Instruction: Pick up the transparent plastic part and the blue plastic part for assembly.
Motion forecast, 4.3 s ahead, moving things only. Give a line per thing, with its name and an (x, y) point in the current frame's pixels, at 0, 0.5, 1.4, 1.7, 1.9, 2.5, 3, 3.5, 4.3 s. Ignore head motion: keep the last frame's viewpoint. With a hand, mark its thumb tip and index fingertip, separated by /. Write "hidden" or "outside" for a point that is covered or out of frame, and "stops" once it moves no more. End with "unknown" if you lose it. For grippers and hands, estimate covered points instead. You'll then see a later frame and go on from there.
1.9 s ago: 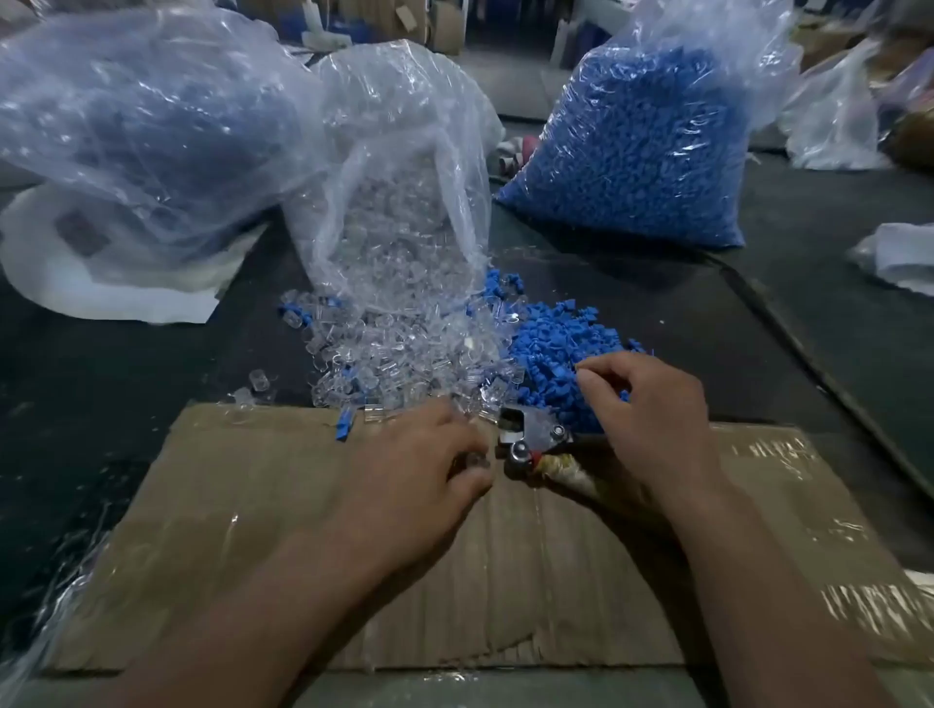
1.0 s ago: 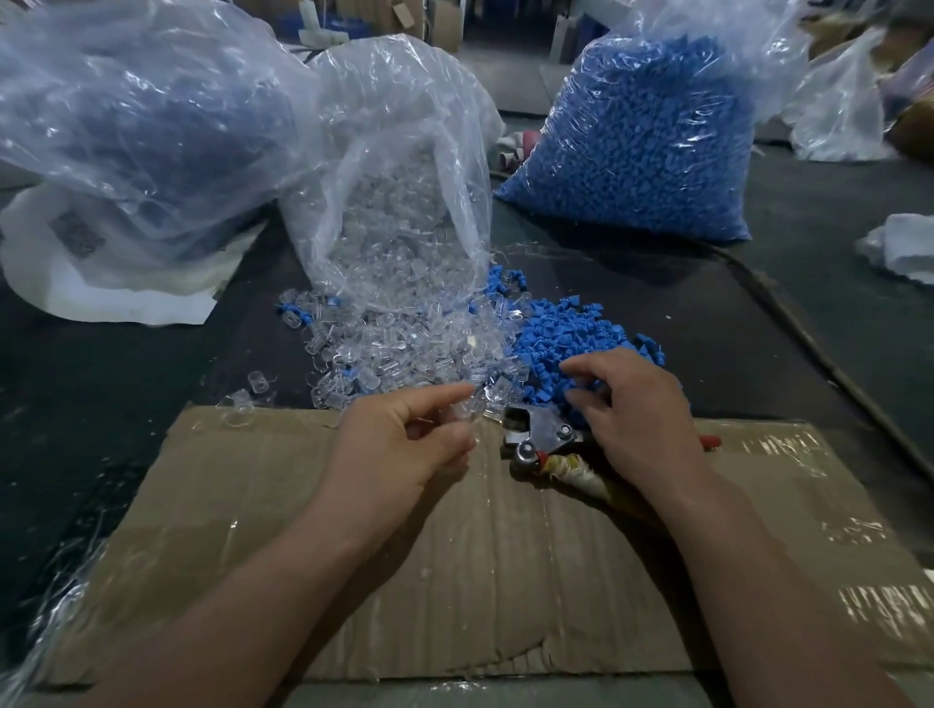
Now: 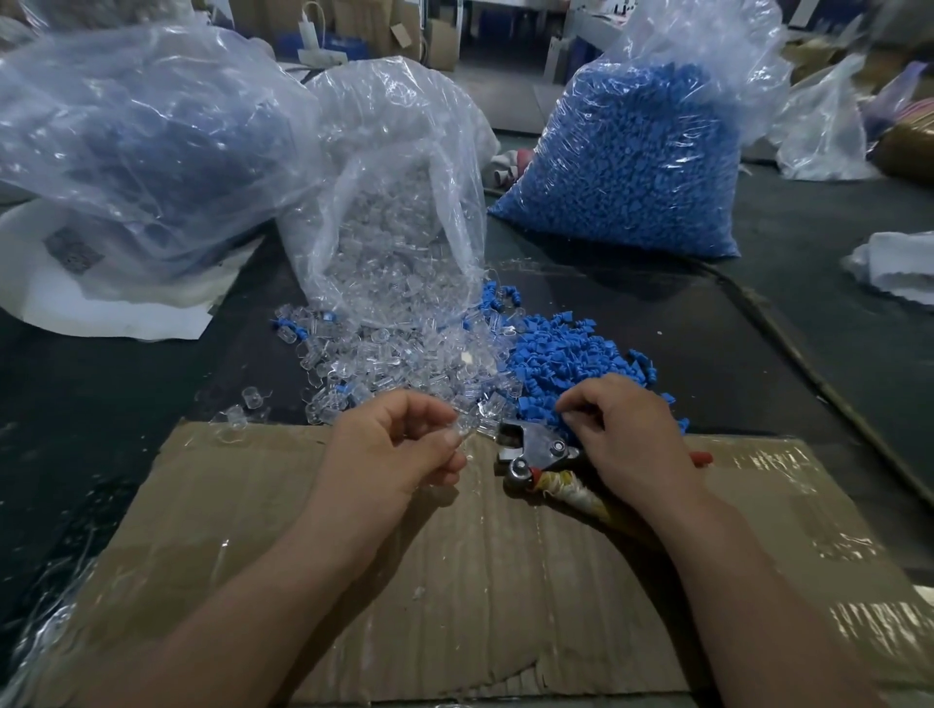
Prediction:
clear plastic part: (466, 425) (463, 427) (466, 430) (464, 432) (468, 437) (465, 438) (471, 442) (471, 448) (473, 453)
blue plastic part: hidden hidden (503, 415) (474, 432) (477, 431) (475, 435) (485, 436) (480, 447) (482, 453)
left hand: (455, 437)/(457, 424) (458, 440)/(459, 426) (465, 443)/(467, 427) (469, 446)/(470, 427) (479, 451)/(484, 439) (476, 454)/(477, 440) (473, 459)/(486, 448) (480, 470)/(482, 461) (482, 472)/(483, 467)
right hand: (563, 401)/(548, 399) (542, 408)/(534, 394) (508, 427)/(506, 408) (475, 444)/(465, 435) (468, 444)/(466, 435) (467, 451)/(467, 389) (475, 449)/(473, 395) (468, 458)/(462, 411) (471, 469)/(462, 423)

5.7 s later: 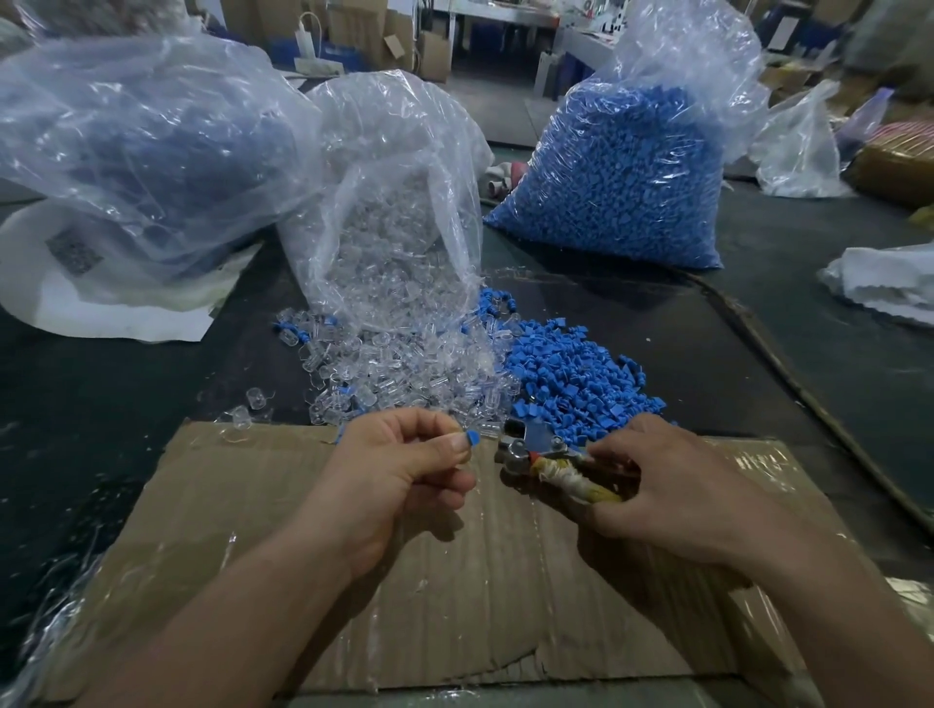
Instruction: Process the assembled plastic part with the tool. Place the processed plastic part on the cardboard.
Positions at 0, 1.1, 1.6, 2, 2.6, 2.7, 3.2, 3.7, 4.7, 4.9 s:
metal pliers with taped handle: (566, 470) (528, 447) (529, 446) (529, 448) (530, 451) (529, 451) (558, 465) (527, 503) (504, 500) (504, 500)
clear plastic part: (463, 439) (451, 414) (451, 413) (450, 413) (451, 416) (451, 415) (446, 596) (452, 694) stops
blue plastic part: (473, 436) (456, 407) (456, 405) (454, 406) (455, 411) (455, 410) (451, 612) (430, 698) stops
left hand: (474, 459)/(468, 452) (458, 426)/(459, 417) (459, 423)/(461, 411) (459, 425)/(461, 414) (459, 427)/(465, 413) (459, 425)/(465, 412) (449, 611)/(467, 593) (446, 429)/(438, 425) (447, 424)/(462, 412) (449, 424)/(464, 419)
right hand: (569, 504)/(565, 440) (511, 473)/(517, 426) (514, 474)/(517, 439) (523, 478)/(522, 455) (521, 477)/(530, 469) (518, 477)/(523, 463) (562, 505)/(550, 460) (501, 558)/(506, 465) (505, 405)/(511, 374) (509, 405)/(509, 386)

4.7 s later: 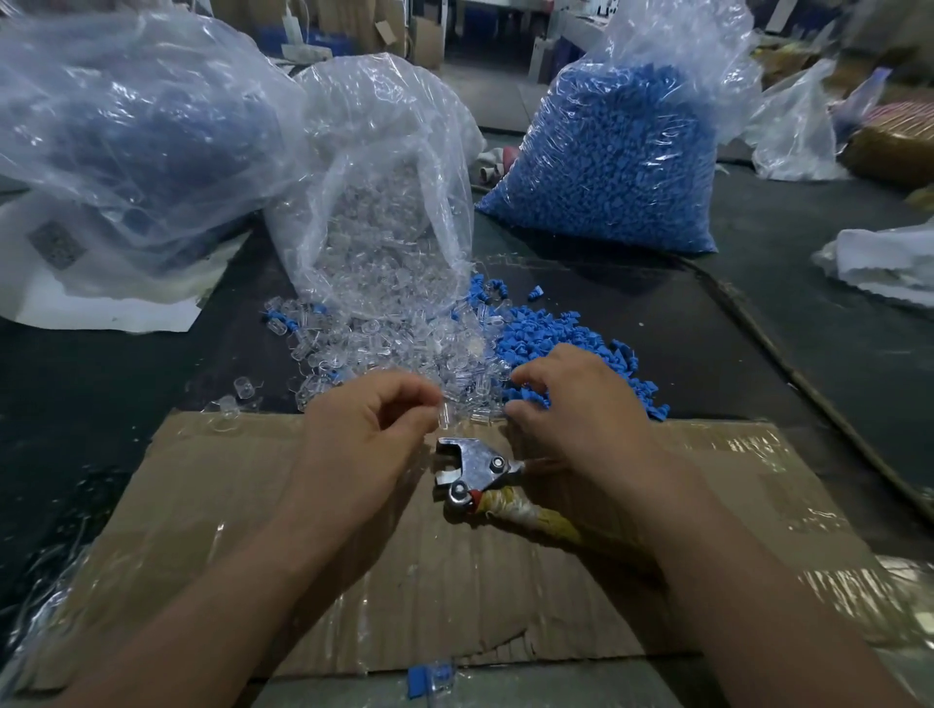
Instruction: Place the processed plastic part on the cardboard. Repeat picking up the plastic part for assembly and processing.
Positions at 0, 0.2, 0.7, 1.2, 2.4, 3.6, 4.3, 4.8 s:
metal pliers with taped handle: (518, 499) (518, 499) (518, 499) (518, 499) (518, 499) (518, 499) (512, 480) (563, 393)
clear plastic part: (444, 412) (445, 410) (457, 408) (451, 405) (458, 421) (454, 423) (439, 408) (429, 395)
blue plastic part: hidden hidden (491, 402) (458, 419) (466, 421) (463, 418) (447, 403) (435, 387)
left hand: (436, 410)/(450, 397) (438, 409)/(452, 404) (455, 425)/(461, 392) (459, 423)/(451, 393) (464, 437)/(460, 426) (463, 437)/(455, 426) (446, 424)/(444, 412) (436, 406)/(434, 397)
right hand: (496, 391)/(502, 360) (500, 391)/(500, 373) (475, 407)/(470, 398) (458, 424)/(462, 413) (462, 437)/(458, 377) (488, 465)/(489, 423) (519, 518)/(509, 448) (568, 433)/(563, 418)

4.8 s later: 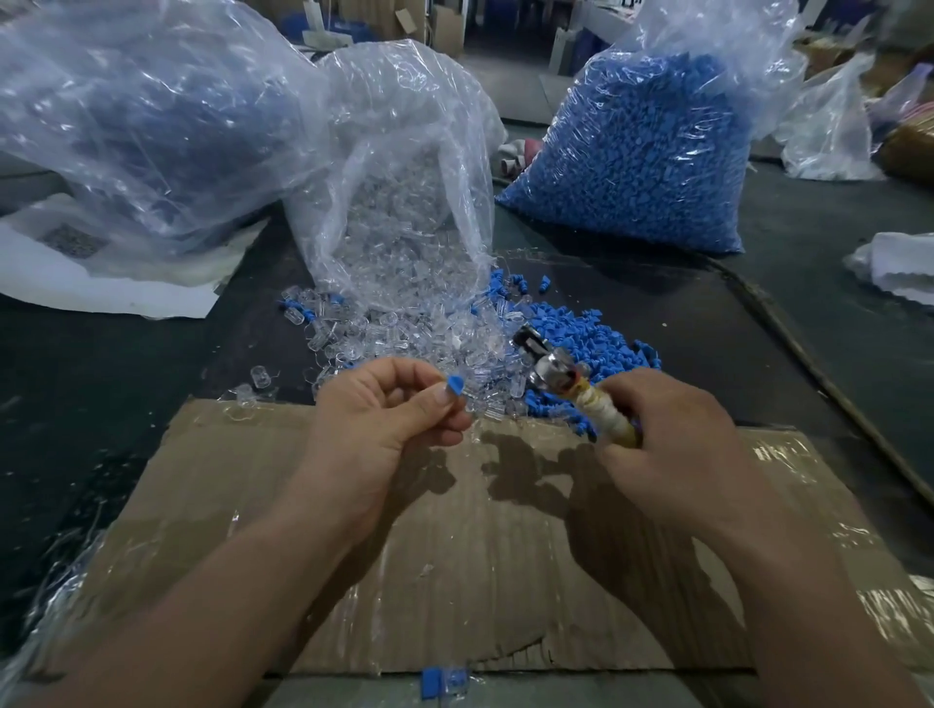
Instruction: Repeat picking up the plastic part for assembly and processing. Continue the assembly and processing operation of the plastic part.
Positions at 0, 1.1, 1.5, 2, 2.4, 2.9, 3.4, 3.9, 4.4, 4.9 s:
metal pliers with taped handle: (587, 394) (535, 425) (529, 424) (569, 418) (526, 461) (512, 479) (512, 487) stops
clear plastic part: (448, 391) (457, 391) (451, 390) (480, 545) (494, 606) stops
blue plastic part: (455, 384) (462, 384) (455, 383) (490, 558) (485, 628) stops
clear plastic part: hidden hidden hidden hidden hidden hidden (451, 406) (462, 405) (461, 399) (470, 401)
left hand: (457, 404)/(455, 394) (466, 404)/(467, 395) (464, 401)/(458, 392) (494, 556)/(504, 537) (443, 406)/(442, 412) (419, 385)/(417, 355) (460, 410)/(463, 398) (479, 427)/(489, 370) (474, 408)/(476, 388) (471, 411)/(477, 382)
right hand: (589, 435)/(585, 420) (525, 459)/(538, 447) (516, 453)/(518, 436) (568, 454)/(565, 411) (505, 496)/(519, 436) (480, 539)/(493, 430) (574, 387)/(573, 390) (547, 421)/(562, 397) (583, 391)/(573, 365) (579, 393)/(579, 388)

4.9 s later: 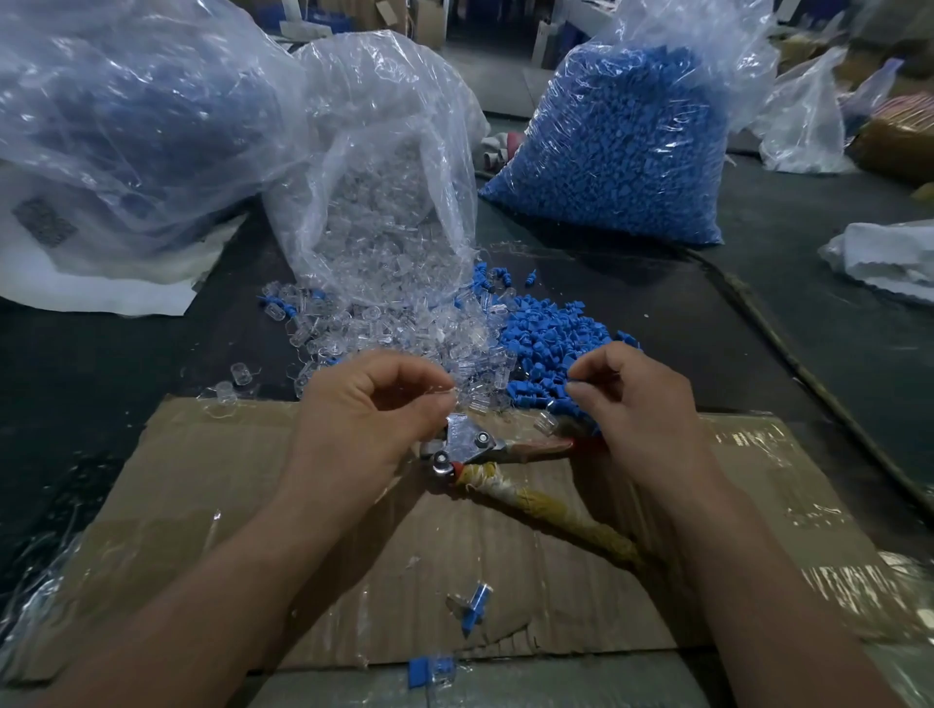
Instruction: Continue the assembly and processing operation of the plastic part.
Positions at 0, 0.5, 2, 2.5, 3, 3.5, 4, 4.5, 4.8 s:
metal pliers with taped handle: (517, 482) (517, 482) (517, 482) (517, 482) (517, 482) (517, 482) (504, 479) (513, 447) (535, 395)
clear plastic part: (454, 393) (457, 399) (460, 412) (466, 418) (464, 421) (453, 407) (441, 395) (424, 381) (417, 374)
blue plastic part: hidden (478, 399) (469, 410) (476, 413) (473, 419) (461, 404) (449, 392) (430, 373) (423, 367)
left hand: (455, 403)/(460, 374) (459, 405)/(459, 394) (470, 428)/(465, 411) (464, 433)/(471, 418) (472, 439)/(474, 428) (460, 423)/(457, 413) (445, 410)/(447, 402) (427, 394)/(425, 382) (426, 385)/(418, 370)
right hand: (563, 383)/(563, 378) (484, 402)/(488, 401) (463, 427)/(458, 368) (472, 417)/(471, 371) (473, 421)/(460, 390) (490, 436)/(489, 391) (515, 562)/(494, 422) (525, 460)/(514, 417) (545, 417)/(537, 383)

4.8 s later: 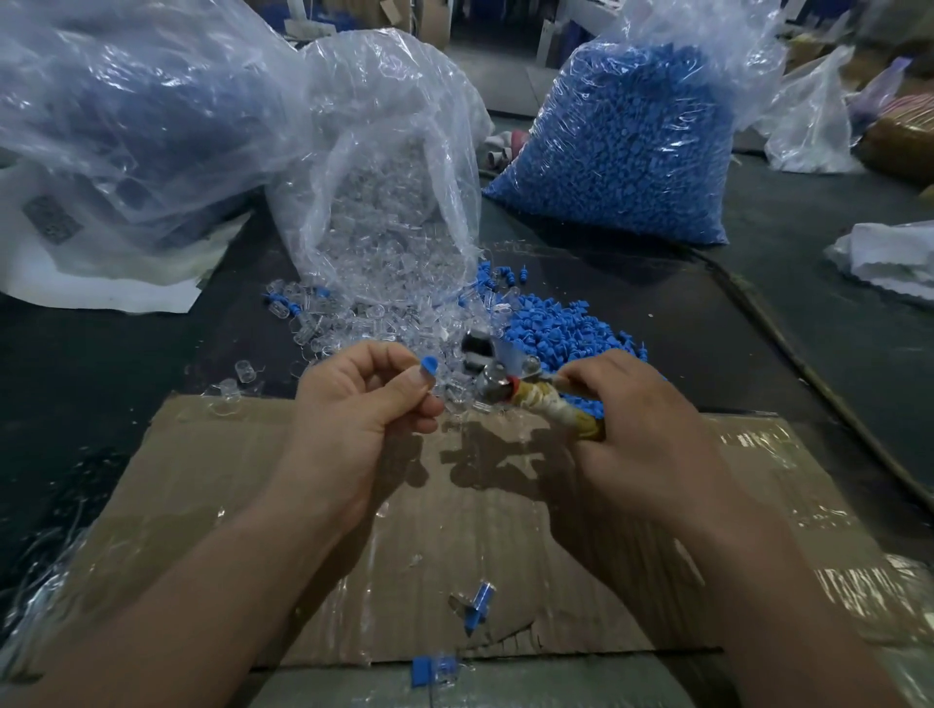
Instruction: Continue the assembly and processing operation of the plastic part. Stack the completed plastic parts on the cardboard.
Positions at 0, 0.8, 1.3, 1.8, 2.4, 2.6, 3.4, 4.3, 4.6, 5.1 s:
metal pliers with taped handle: (540, 394) (509, 403) (509, 404) (504, 405) (503, 405) (504, 402) (518, 418) (501, 466) (502, 469) (488, 484)
clear plastic part: (423, 372) (432, 375) (430, 374) (427, 375) (426, 371) (433, 376) (519, 596) stops
blue plastic part: (429, 365) (436, 368) (435, 367) (430, 368) (429, 363) (443, 411) (503, 611) stops
left hand: (432, 383)/(424, 369) (440, 386)/(435, 374) (440, 385)/(435, 373) (439, 384)/(430, 372) (439, 379)/(430, 370) (442, 383)/(436, 375) (480, 421)/(469, 430) (428, 393)/(424, 366) (425, 383)/(418, 363) (428, 384)/(434, 358)
right hand: (550, 416)/(542, 382) (504, 437)/(509, 399) (507, 439)/(511, 410) (483, 443)/(506, 425) (483, 436)/(509, 424) (492, 433)/(493, 383) (502, 449)/(523, 395) (482, 526)/(489, 417) (486, 533)/(485, 412) (472, 524)/(478, 429)

